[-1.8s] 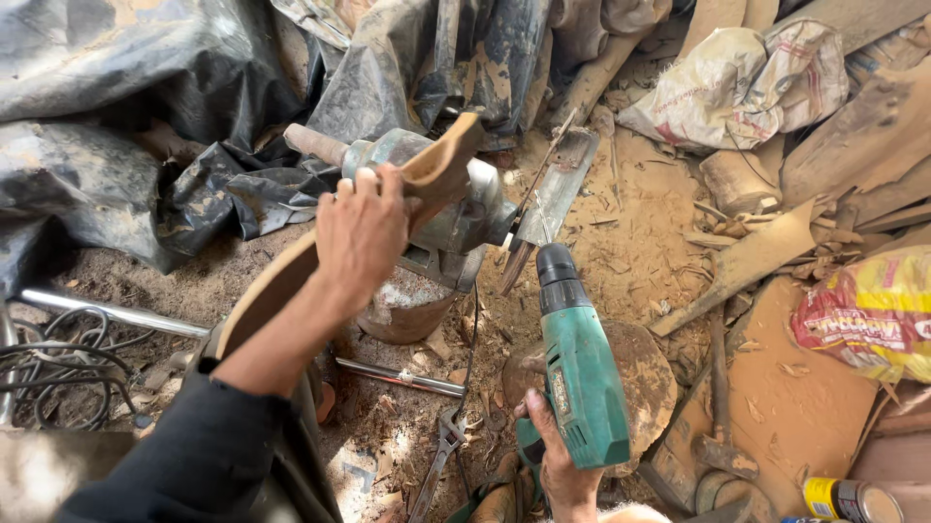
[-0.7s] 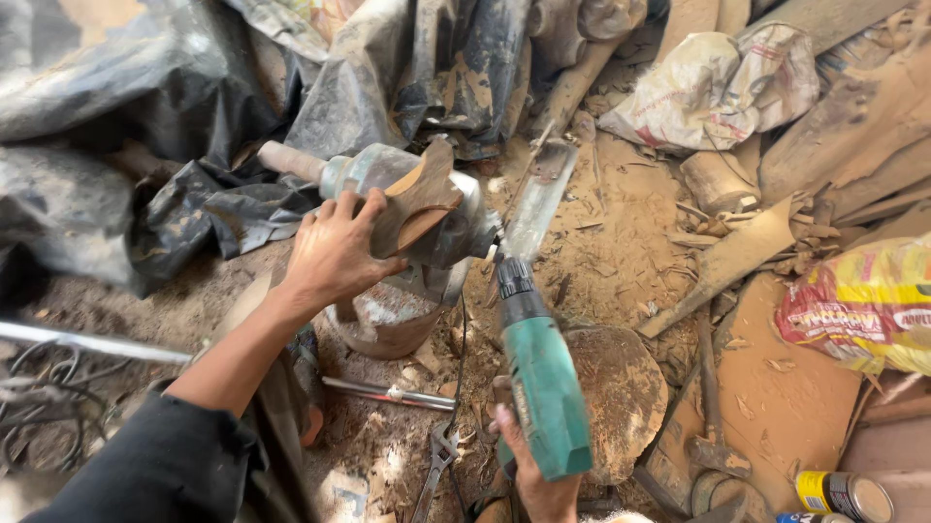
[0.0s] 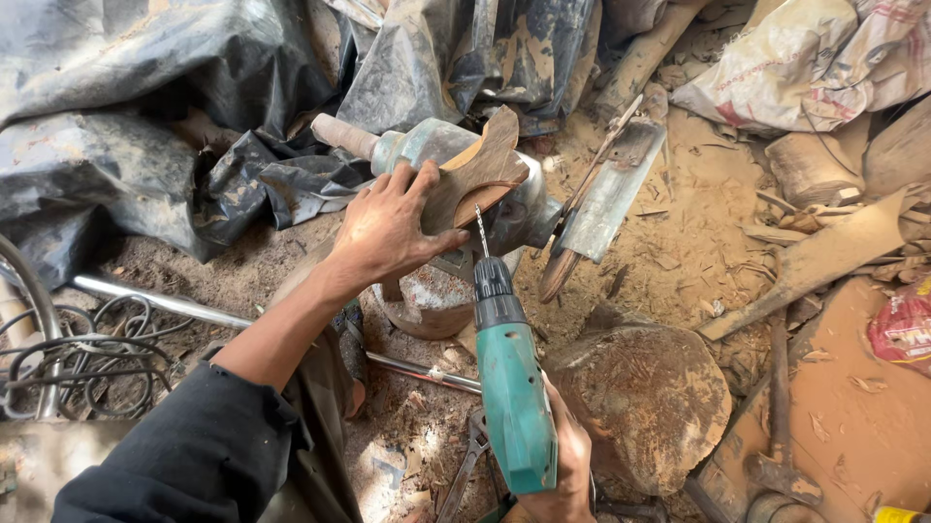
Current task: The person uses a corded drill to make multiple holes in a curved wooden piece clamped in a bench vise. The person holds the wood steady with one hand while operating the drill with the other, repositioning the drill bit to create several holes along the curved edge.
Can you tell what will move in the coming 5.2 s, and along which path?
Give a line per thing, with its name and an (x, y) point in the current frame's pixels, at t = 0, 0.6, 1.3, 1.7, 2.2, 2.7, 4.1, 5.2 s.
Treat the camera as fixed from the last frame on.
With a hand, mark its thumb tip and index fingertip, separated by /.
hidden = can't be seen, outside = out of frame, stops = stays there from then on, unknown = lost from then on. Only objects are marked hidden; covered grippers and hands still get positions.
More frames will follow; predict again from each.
green corded drill: (512, 385) (506, 386) (496, 384) (494, 357) (501, 361) (516, 375) (515, 353) (594, 361)
curved wooden piece: (444, 200) (439, 206) (441, 216) (445, 216) (444, 213) (445, 221) (445, 214) (443, 206)
left hand: (464, 244)/(432, 163) (454, 255)/(430, 165) (440, 262)/(437, 174) (433, 264)/(439, 171) (433, 266)/(436, 177) (437, 268)/(436, 175) (443, 269)/(440, 174) (447, 255)/(426, 174)
right hand: (550, 401)/(533, 378) (499, 438)/(532, 367) (515, 417)/(530, 350) (524, 389)/(536, 331) (526, 386)/(544, 333) (560, 390)/(553, 338) (522, 398)/(543, 328) (564, 396)/(553, 362)

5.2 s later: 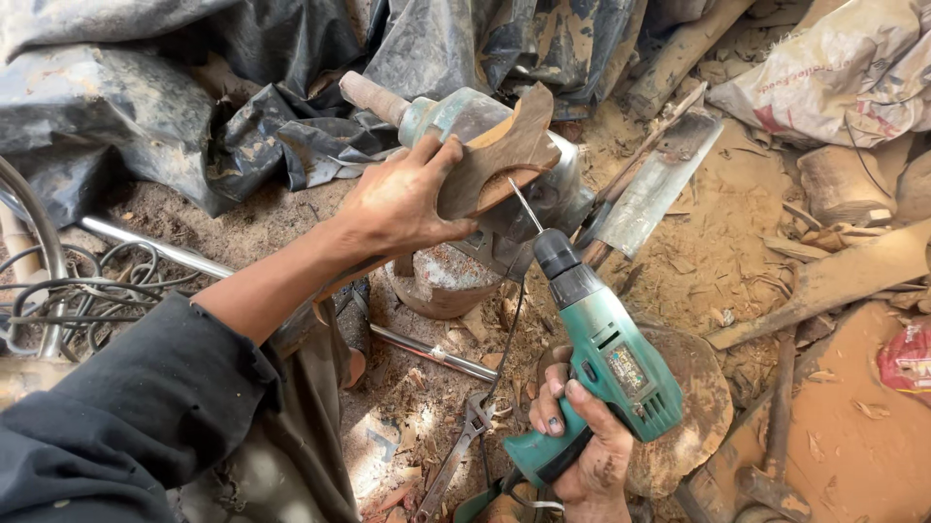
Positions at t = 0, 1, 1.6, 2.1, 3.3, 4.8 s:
green corded drill: (608, 356) (569, 338) (582, 361) (568, 349) (566, 336) (636, 376)
curved wooden piece: (468, 182) (477, 187) (475, 185) (474, 184) (475, 181) (368, 222)
left hand: (467, 233)/(454, 147) (472, 240)/(462, 167) (470, 240)/(461, 167) (468, 242)/(460, 166) (472, 238)/(458, 165) (453, 202)/(431, 136)
right hand: (575, 388)/(564, 353) (537, 371)/(528, 349) (547, 400)/(534, 377) (521, 382)/(521, 352) (519, 375)/(515, 352) (578, 410)/(583, 354)

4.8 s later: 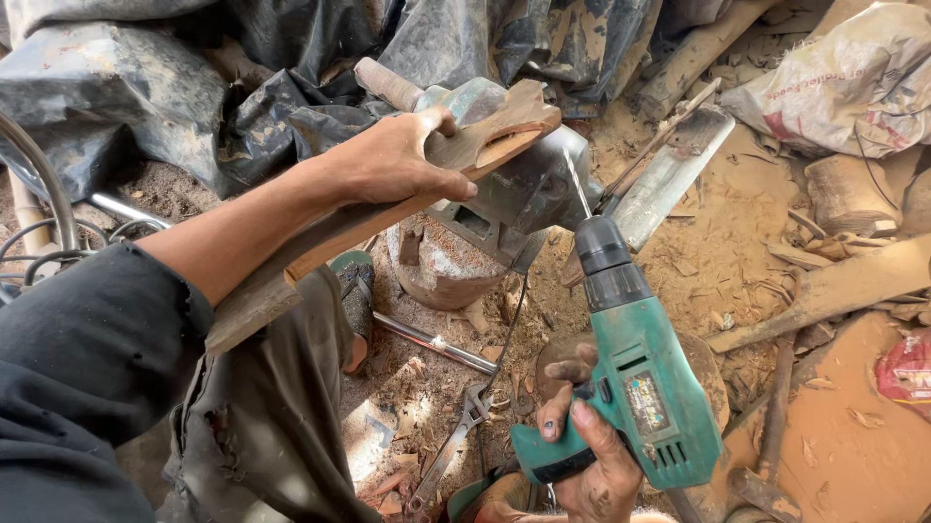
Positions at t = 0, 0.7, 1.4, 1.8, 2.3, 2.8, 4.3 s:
green corded drill: (640, 370) (591, 338) (564, 306) (570, 314) (578, 298) (577, 302) (605, 375)
curved wooden piece: (378, 211) (456, 199) (467, 183) (465, 183) (465, 188) (464, 188) (412, 187)
left hand: (463, 193)/(443, 128) (464, 235)/(456, 159) (469, 231)/(458, 150) (467, 230)/(454, 146) (466, 233)/(458, 149) (463, 234)/(457, 149) (430, 229)/(447, 150)
right hand: (582, 403)/(588, 348) (548, 370)/(541, 334) (535, 331)/(525, 321) (535, 349)/(524, 328) (550, 329)/(542, 310) (542, 335)/(531, 317) (542, 412)/(571, 349)

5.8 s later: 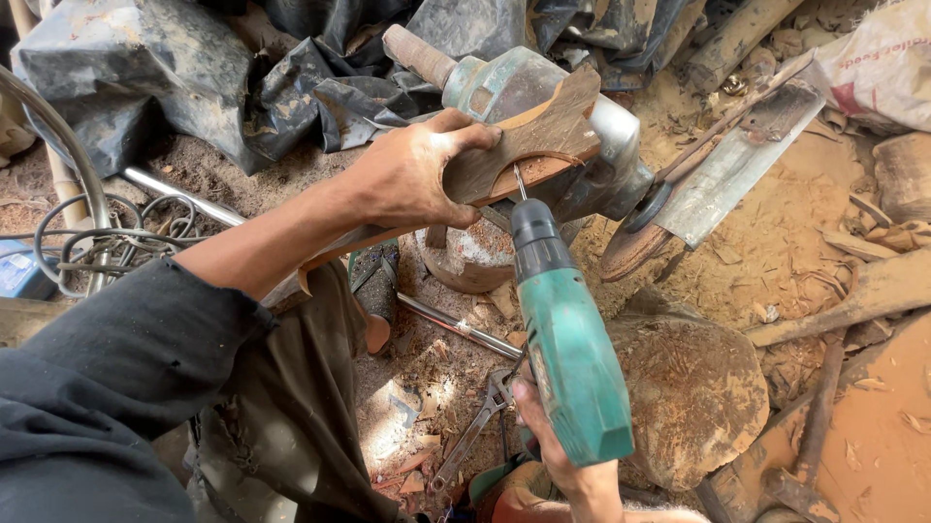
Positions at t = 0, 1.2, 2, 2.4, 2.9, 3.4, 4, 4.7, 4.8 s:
green corded drill: (567, 341) (743, 373) (654, 389) (656, 390) (655, 386) (651, 395) (603, 382) (569, 358) (570, 356)
curved wooden piece: (465, 182) (476, 64) (493, 208) (478, 176) (508, 162) (550, 121) (572, 127) (582, 117) (584, 122)
left hand: (464, 223)/(488, 140) outside (435, 205)/(470, 204) (455, 194)/(484, 197) (418, 264)/(376, 190) (453, 122)/(461, 129) (498, 142)/(474, 111) (494, 148)/(481, 129) (492, 148)/(480, 129)
right hand: (520, 391)/(535, 370) (670, 404)/(721, 362) (591, 415)/(640, 356) (588, 413)/(632, 356) (587, 416)/(627, 359) (586, 422)/(631, 366) (552, 416)/(576, 378) (561, 393)/(572, 366) (569, 390)/(579, 361)

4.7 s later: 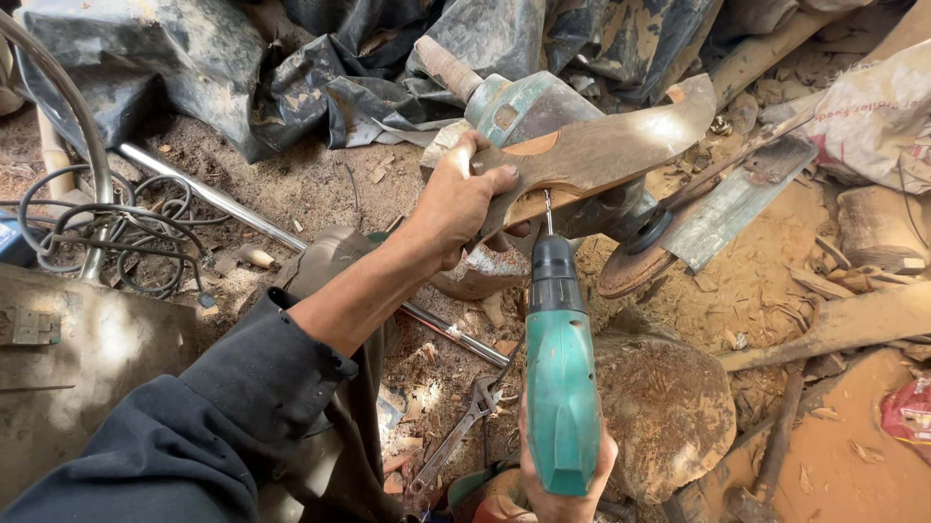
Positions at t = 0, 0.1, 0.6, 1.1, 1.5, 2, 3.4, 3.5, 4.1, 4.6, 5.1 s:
green corded drill: (560, 378) (561, 376) (570, 359) (625, 359) (647, 349) (654, 351) (610, 364) (602, 361) (596, 388) (649, 368) (638, 374)
curved wooden piece: (599, 153) (600, 157) (605, 167) (637, 141) (637, 121) (646, 114) (644, 97) (629, 85) (610, 67) (641, 83) (642, 90)
left hand: (513, 172)/(500, 151) (511, 171)/(499, 151) (513, 155)/(512, 141) (528, 165)/(526, 158) (531, 179)/(526, 168) (537, 193)/(528, 175) (508, 171)/(499, 164) (505, 169)/(494, 165) (493, 155)/(491, 157) (514, 167)/(515, 167) (512, 164)/(512, 155)
right hand: (551, 412)/(562, 385) (558, 409)/(568, 381) (621, 394)/(580, 366) (570, 402)/(588, 359) (586, 385)/(595, 345) (624, 393)/(602, 352) (576, 405)/(558, 371) (565, 404)/(551, 371) (546, 423)/(542, 382) (596, 409)/(586, 364) (589, 412)/(574, 368)

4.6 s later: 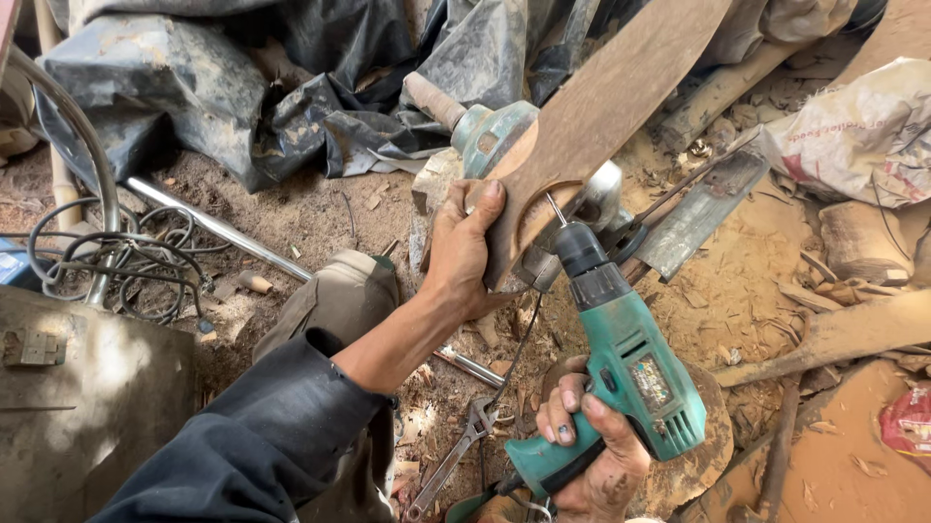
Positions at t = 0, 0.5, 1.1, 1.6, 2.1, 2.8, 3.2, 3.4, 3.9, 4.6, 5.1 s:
green corded drill: (630, 360) (621, 367) (604, 379) (613, 368) (604, 365) (694, 406) (721, 409) (732, 415) (715, 402) (820, 457) (738, 423)
curved wooden piece: (607, 102) (608, 108) (610, 92) (612, 94) (621, 100) (543, 53) (592, 94) (574, 97) (561, 164) (556, 169) (555, 133)
left hand: (497, 178)/(499, 180) (495, 176)/(497, 169) (491, 164)/(491, 159) (493, 173)/(490, 164) (497, 174)/(497, 169) (474, 111)/(459, 98) (479, 138)/(474, 128) (468, 147)/(479, 153) (471, 158)/(483, 162) (465, 163)/(475, 166) (519, 239)/(493, 205)
right hand: (581, 401)/(573, 362) (576, 404)/(561, 366) (557, 418)/(548, 379) (568, 411)/(558, 367) (564, 408)/(551, 370) (640, 440)/(626, 385) (667, 448)/(651, 383) (679, 453)/(662, 387) (667, 439)/(648, 379) (758, 488)/(745, 442) (680, 453)/(670, 393)

